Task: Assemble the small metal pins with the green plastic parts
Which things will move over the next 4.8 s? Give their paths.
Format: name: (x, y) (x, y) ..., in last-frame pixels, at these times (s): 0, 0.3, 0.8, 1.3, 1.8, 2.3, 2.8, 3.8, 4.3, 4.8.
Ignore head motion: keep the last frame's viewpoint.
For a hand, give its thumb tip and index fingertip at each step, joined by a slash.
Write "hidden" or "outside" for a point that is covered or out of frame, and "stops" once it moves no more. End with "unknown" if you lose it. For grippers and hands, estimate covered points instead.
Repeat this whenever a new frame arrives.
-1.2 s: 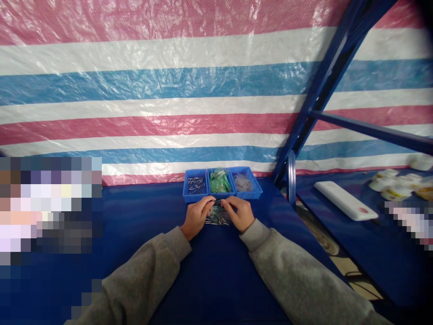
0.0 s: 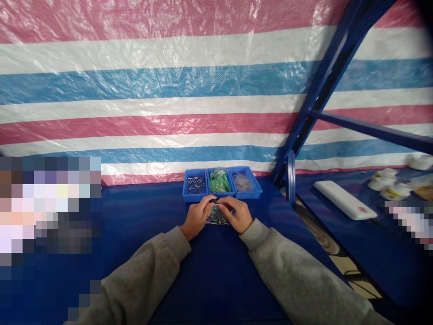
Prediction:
small metal pin: (216, 202) (218, 201) (216, 200) (208, 199) (203, 183) hidden hidden hidden hidden hidden
small metal pin: hidden hidden hidden hidden hidden hidden (220, 212) (217, 203) stops
left hand: (212, 205)/(215, 198) (213, 205)/(215, 203) (209, 204)/(211, 206) (206, 202)/(209, 201) (204, 188)/(207, 181) (210, 205)/(215, 205) (211, 204)/(216, 202) (214, 205)/(216, 206) (214, 207)/(216, 209) (213, 206)/(217, 204)
right hand: (221, 206)/(217, 204) (224, 203)/(221, 207) (223, 202)/(221, 207) (223, 202)/(221, 208) (222, 203)/(221, 206) (221, 220)/(224, 218) (222, 212)/(223, 213) (222, 204)/(220, 209) stops

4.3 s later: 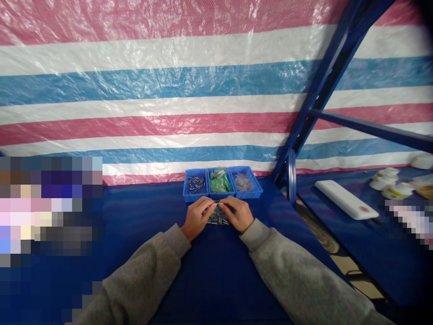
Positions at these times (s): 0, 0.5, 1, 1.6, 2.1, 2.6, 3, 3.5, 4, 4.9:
left hand: (215, 206)/(216, 208) (213, 205)/(217, 203) (215, 205)/(214, 207) (214, 206)/(212, 202) (211, 203)/(214, 202) (215, 205)/(215, 204) (211, 202)/(213, 200) (215, 206)/(218, 205) (212, 204)/(214, 200) (215, 206)/(216, 207)
right hand: (221, 205)/(218, 204) (221, 205)/(218, 207) (224, 201)/(222, 206) (219, 208)/(216, 208) (223, 203)/(220, 205) (221, 204)/(220, 209) (223, 203)/(223, 210) (223, 201)/(224, 209) (219, 208)/(217, 208) (221, 205)/(221, 213)

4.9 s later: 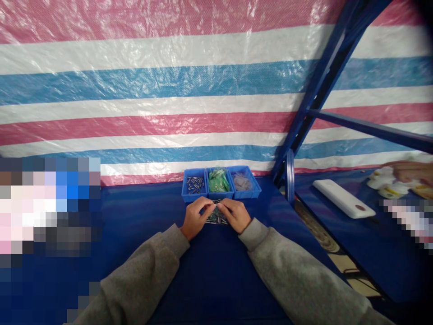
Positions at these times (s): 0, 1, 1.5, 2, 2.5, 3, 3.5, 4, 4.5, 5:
small metal pin: (216, 204) (217, 200) (215, 203) (196, 180) hidden hidden hidden hidden hidden hidden
small metal pin: hidden hidden hidden hidden hidden hidden (221, 215) (222, 208) (219, 201) (216, 201)
left hand: (214, 206)/(214, 207) (212, 205)/(215, 206) (213, 206)/(216, 203) (191, 189)/(197, 182) (209, 203)/(215, 203) (207, 202)/(211, 203) (208, 202)/(212, 204) (212, 204)/(215, 202) (216, 208)/(218, 206) (211, 203)/(213, 206)
right hand: (220, 205)/(220, 213) (223, 201)/(220, 204) (219, 207)/(216, 210) (222, 202)/(221, 209) (220, 208)/(222, 211) (223, 218)/(225, 218) (224, 216)/(223, 215) (223, 210)/(224, 210) (223, 201)/(222, 204) (221, 203)/(219, 203)

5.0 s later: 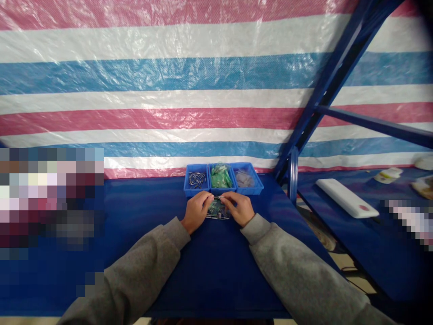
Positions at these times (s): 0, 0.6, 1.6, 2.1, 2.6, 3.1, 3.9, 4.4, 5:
left hand: (213, 199)/(214, 202) (214, 201)/(215, 201) (211, 198)/(213, 192) (213, 200)/(214, 191) (213, 198)/(213, 204) (212, 200)/(213, 198) (214, 200)/(216, 202) (214, 201)/(216, 198) (215, 201)/(216, 203)

